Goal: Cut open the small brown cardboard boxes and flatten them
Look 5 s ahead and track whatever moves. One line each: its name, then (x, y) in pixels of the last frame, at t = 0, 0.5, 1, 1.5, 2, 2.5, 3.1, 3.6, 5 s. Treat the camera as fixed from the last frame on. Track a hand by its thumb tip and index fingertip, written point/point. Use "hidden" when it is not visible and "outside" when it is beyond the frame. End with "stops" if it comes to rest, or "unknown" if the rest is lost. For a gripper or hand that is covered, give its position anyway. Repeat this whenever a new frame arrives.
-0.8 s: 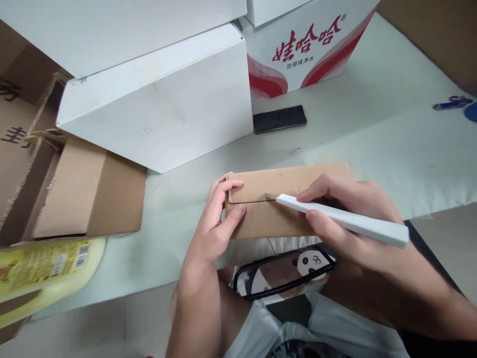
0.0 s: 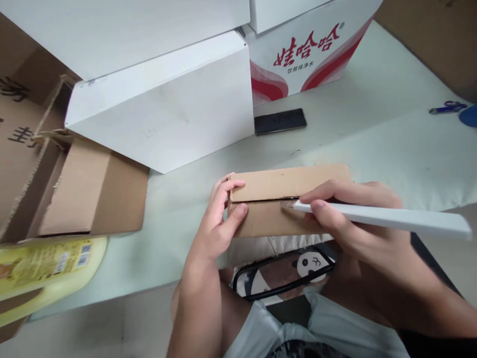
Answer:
small brown cardboard box: (288, 202) (289, 200) (290, 188) (271, 179) (238, 218) (239, 214) (242, 218) (243, 213) (243, 212)
white utility knife: (376, 216) (403, 205) (417, 188) (431, 171) (296, 181) (289, 170) stops
left hand: (246, 203)/(244, 186) (244, 204)/(242, 185) (237, 198)/(223, 180) (217, 206)/(214, 203) (155, 225)/(168, 222) (161, 220)/(172, 219) (162, 220)/(174, 220) (167, 216)/(177, 218) (171, 210)/(180, 214)
right hand: (304, 202)/(301, 215) (335, 188)/(331, 206) unknown

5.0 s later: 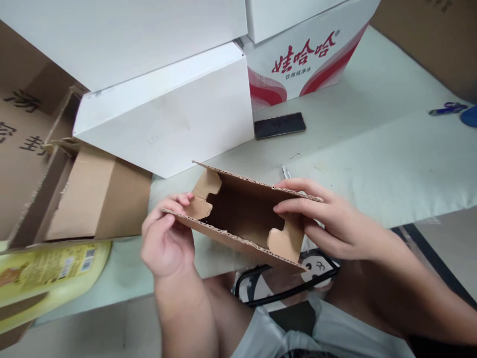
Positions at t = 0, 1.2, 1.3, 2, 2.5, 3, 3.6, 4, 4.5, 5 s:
small brown cardboard box: (243, 216) (256, 229) (259, 231) (258, 222) (255, 218) (257, 220) (257, 223) stops
left hand: (173, 215)/(181, 219) (172, 212)/(212, 210) (180, 217)/(213, 213) (137, 275)/(179, 221) (199, 245)/(174, 218) (199, 249)/(176, 217) (202, 245)/(182, 217) stops
right hand: (308, 218)/(276, 215) (322, 214)/(315, 216) (320, 213)/(315, 216) (318, 197)/(330, 202) (323, 198)/(319, 190) (335, 206)/(323, 196) (323, 195)/(323, 202) (325, 190)/(329, 202) (327, 186)/(330, 199) (326, 185)/(331, 199)

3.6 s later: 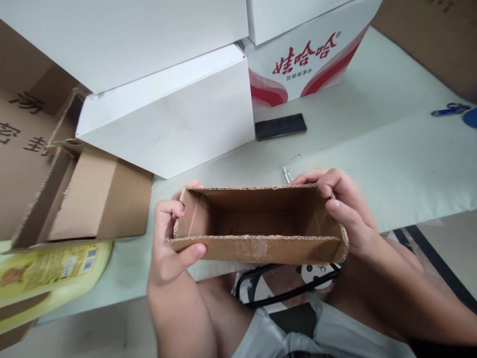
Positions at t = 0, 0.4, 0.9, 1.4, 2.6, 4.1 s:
right hand: (323, 198)/(324, 204) (326, 192)/(330, 204) stops

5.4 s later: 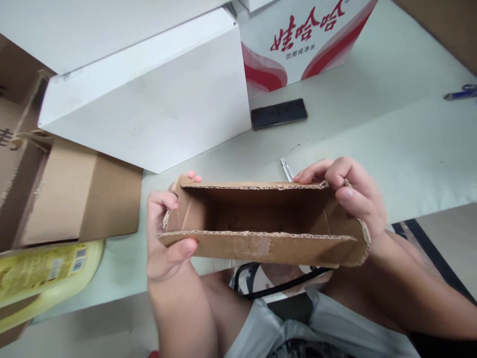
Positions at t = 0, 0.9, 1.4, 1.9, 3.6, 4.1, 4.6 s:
small brown cardboard box: (262, 223) (260, 228) (265, 227) (262, 216) (245, 180) (247, 179) (240, 180)
left hand: (198, 247)/(177, 212) (196, 251)/(174, 218) (197, 253)/(175, 222) (189, 259)/(167, 224) unknown
right hand: (334, 183)/(337, 197) (312, 194)/(335, 191) (339, 185)/(364, 180) (369, 179)/(320, 185) (299, 190)/(312, 145) (310, 181)/(315, 147) (315, 178)/(311, 149)

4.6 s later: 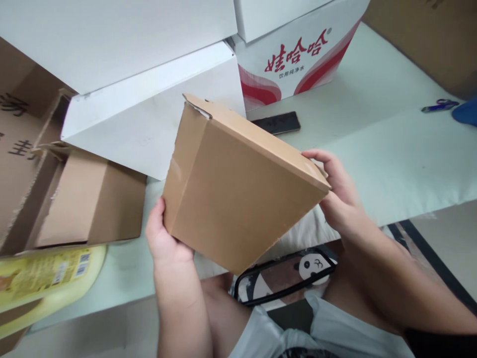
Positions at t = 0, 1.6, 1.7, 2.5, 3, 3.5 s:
small brown cardboard box: (237, 185) (227, 191) (223, 189) (221, 186) (218, 189) (217, 191)
right hand: (302, 182)/(299, 158) (287, 193)/(283, 169) (293, 191)/(283, 168) (302, 181)/(297, 176) (280, 204)/(291, 193) (280, 205)/(290, 199)

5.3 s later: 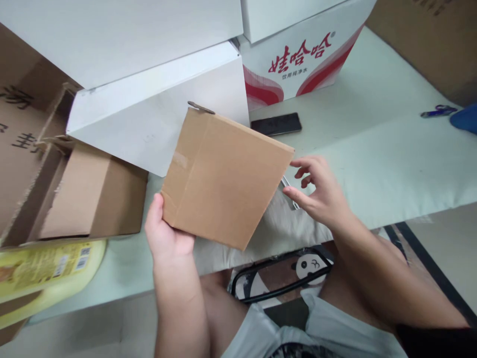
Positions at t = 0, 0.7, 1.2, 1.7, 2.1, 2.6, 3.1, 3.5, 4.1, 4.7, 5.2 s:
small brown cardboard box: (222, 176) (224, 160) (227, 172) (228, 175) (236, 178) (238, 174) stops
left hand: (157, 190)/(170, 187) (165, 201)/(169, 208) unknown
right hand: (280, 188)/(287, 169) (287, 178)/(287, 165) (287, 176)/(292, 164) (289, 178)/(295, 170) (293, 177)/(298, 176) stops

